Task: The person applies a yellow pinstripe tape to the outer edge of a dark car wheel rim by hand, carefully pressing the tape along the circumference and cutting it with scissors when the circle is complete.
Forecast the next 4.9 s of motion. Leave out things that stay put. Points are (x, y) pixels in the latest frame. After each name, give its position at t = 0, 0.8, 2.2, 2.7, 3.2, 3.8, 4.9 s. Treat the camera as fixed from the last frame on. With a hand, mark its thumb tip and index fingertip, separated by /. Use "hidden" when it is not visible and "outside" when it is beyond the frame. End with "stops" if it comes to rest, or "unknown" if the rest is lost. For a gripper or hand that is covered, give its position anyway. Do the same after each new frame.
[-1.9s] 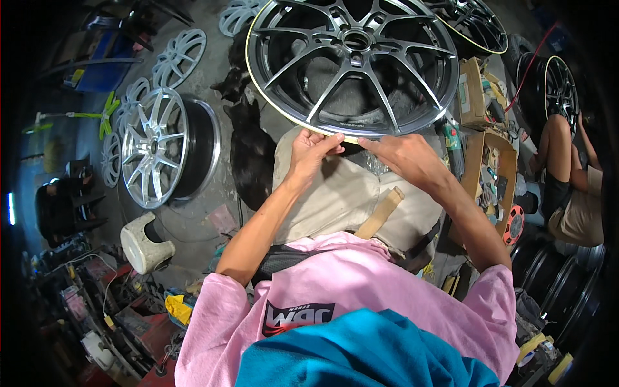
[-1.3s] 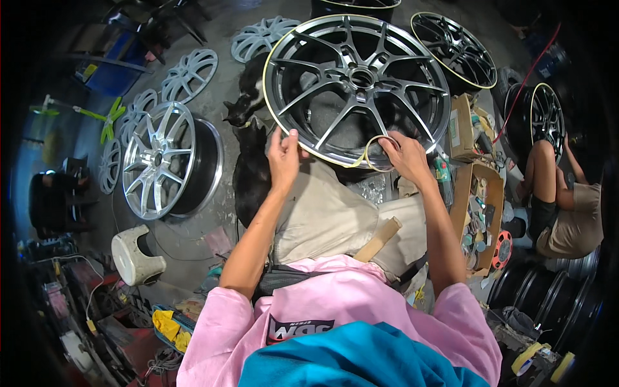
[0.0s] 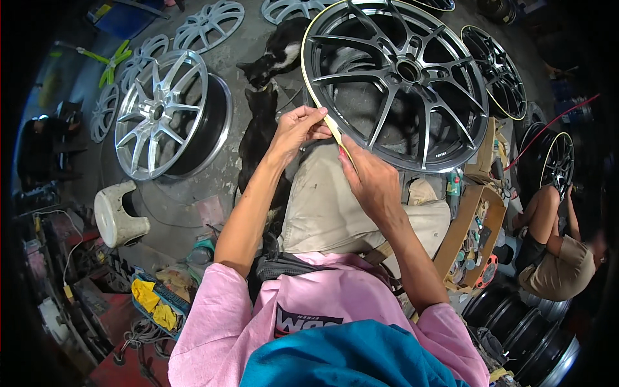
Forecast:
left hand: (323, 108)/(324, 117) (322, 112)/(325, 119) (328, 119)/(324, 119) (334, 127)/(327, 120) (341, 135)/(338, 136) (351, 142)/(351, 144) (365, 153)/(363, 155)
right hand: (345, 160)/(349, 141) (360, 171)/(356, 150) (372, 178)/(363, 155) (379, 182)/(368, 158) (386, 183)/(374, 160) (396, 187)/(382, 164) (414, 193)/(399, 170)

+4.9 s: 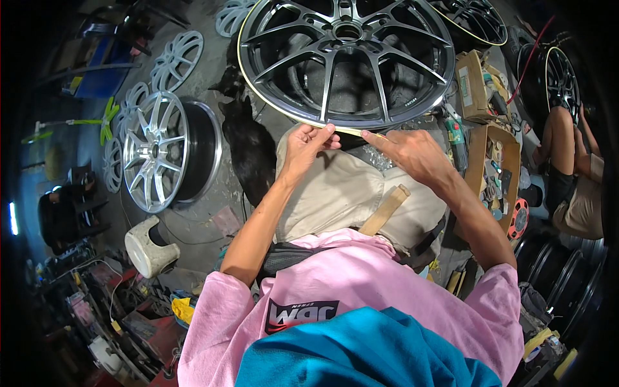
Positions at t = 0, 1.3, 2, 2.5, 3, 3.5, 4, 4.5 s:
roll of yellow tape: hidden (400, 113) (331, 125) (304, 139) (302, 139) hidden hidden hidden
left hand: (329, 127)/(331, 129) (282, 106)/(269, 95) (253, 65)/(259, 63) (272, 103)/(280, 107) stops
right hand: (392, 150)/(366, 132) (405, 103)/(420, 93) (349, 121)/(354, 106) (308, 146)/(300, 123) (303, 143)/(305, 135) (303, 146)/(300, 132) (313, 154)/(297, 132) (328, 148)/(311, 126)

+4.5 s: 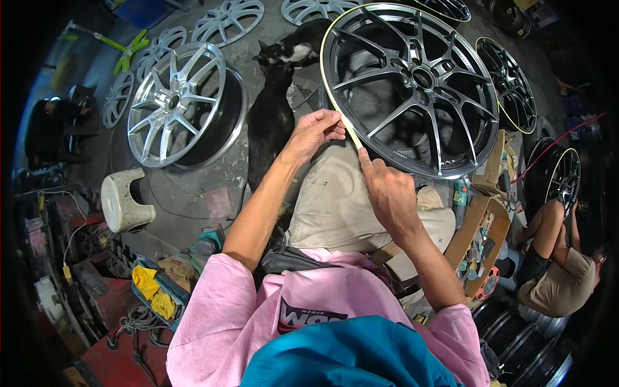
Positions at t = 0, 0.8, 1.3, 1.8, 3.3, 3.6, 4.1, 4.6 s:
left hand: (335, 114)/(342, 118) (341, 119)/(341, 120) (345, 123)/(343, 124) (349, 128)/(347, 130) (369, 149)/(369, 154) (376, 154)/(374, 159) (379, 157)/(378, 162) (392, 164)/(391, 167)
right hand: (375, 176)/(368, 150) (380, 177)/(374, 151) (382, 179)/(376, 156) (390, 182)/(381, 157) (410, 192)/(397, 166) (413, 192)/(400, 167) (421, 195)/(407, 171) (427, 184)/(424, 166)

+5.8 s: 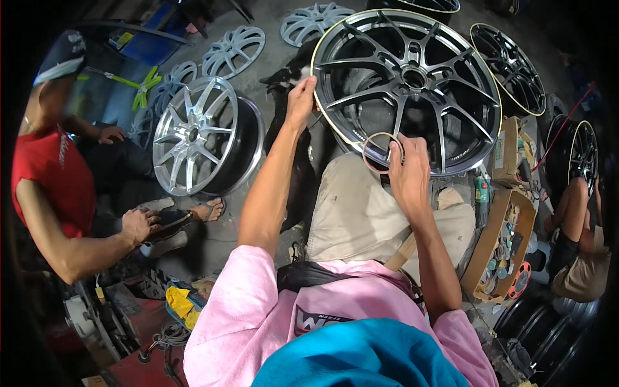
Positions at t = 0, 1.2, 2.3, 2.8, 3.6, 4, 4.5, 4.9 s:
roll of yellow tape: (382, 153) (363, 179) hidden hidden hidden hidden hidden hidden
left hand: (313, 79)/(321, 83) (333, 149)/(344, 152) (341, 139)/(346, 145) (347, 143)/(350, 149) (362, 153)/(364, 159) (352, 147)/(363, 155) (355, 147)/(364, 156) (359, 151)/(367, 158)
right hand: (395, 145)/(397, 143) (359, 182)/(366, 165) (390, 189)/(377, 167) (394, 191)/(383, 170) (414, 195)/(398, 172) (413, 198)/(399, 176) (411, 202)/(397, 180) (412, 196)/(399, 177)

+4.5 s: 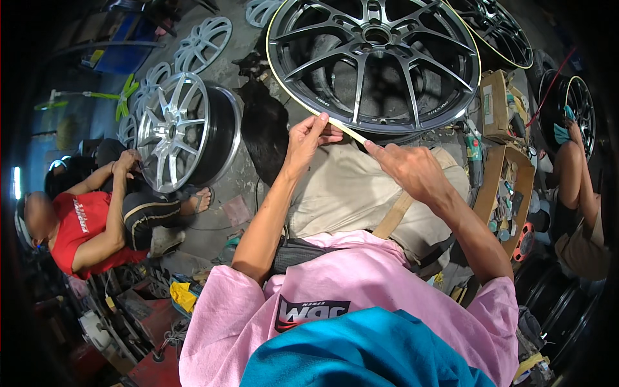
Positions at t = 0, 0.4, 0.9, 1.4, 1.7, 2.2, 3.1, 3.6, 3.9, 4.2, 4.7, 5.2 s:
roll of yellow tape: hidden hidden hidden hidden hidden hidden (411, 113) (344, 112) (348, 117) (336, 136) hidden hidden
left hand: (323, 114)/(336, 123) (328, 118)/(339, 125) (337, 121)/(345, 127) (344, 124)/(350, 131) (350, 126)/(356, 133) (356, 127)/(361, 132) (304, 97)/(297, 87) (273, 54)/(279, 47) (272, 60)/(282, 61) (302, 101)/(311, 111) (306, 108)/(314, 113) (309, 110)/(316, 114)
right hand: (389, 164)/(371, 142) (391, 158)/(373, 139) (402, 156)/(380, 137) (406, 155)/(383, 138) (412, 155)/(389, 135) (418, 153)/(394, 133) (407, 98)/(416, 98) (357, 100)/(366, 110) (364, 111)/(364, 109) (338, 133)/(336, 119) (346, 160)/(338, 141) (368, 157)/(348, 137)

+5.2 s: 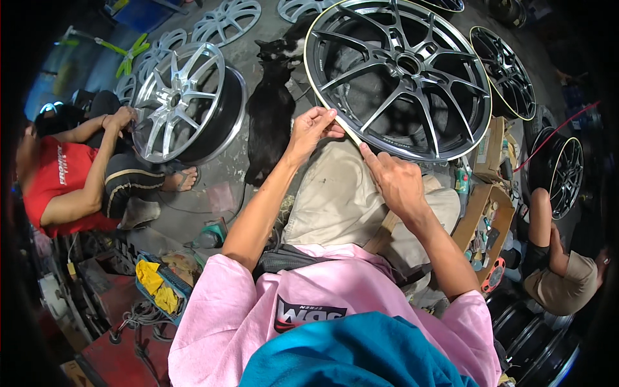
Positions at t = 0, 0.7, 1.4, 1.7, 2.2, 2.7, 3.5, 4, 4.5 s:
roll of yellow tape: hidden hidden hidden hidden hidden (420, 168) (389, 138) (364, 146) hidden
left hand: (332, 112)/(336, 117) (342, 121)/(343, 124) (353, 130)/(352, 134) (357, 133)/(356, 136) (364, 138)/(358, 138) (379, 145)/(359, 132) (320, 80)/(325, 85) (309, 78)/(312, 80) (318, 106)/(329, 115)
right hand: (378, 169)/(365, 146) (388, 172)/(372, 147) (398, 176)/(385, 151) (405, 178)/(389, 153) (412, 178)/(395, 155) (419, 162)/(419, 147) (408, 130)/(414, 134) (378, 134)/(383, 127) (350, 160)/(350, 142)

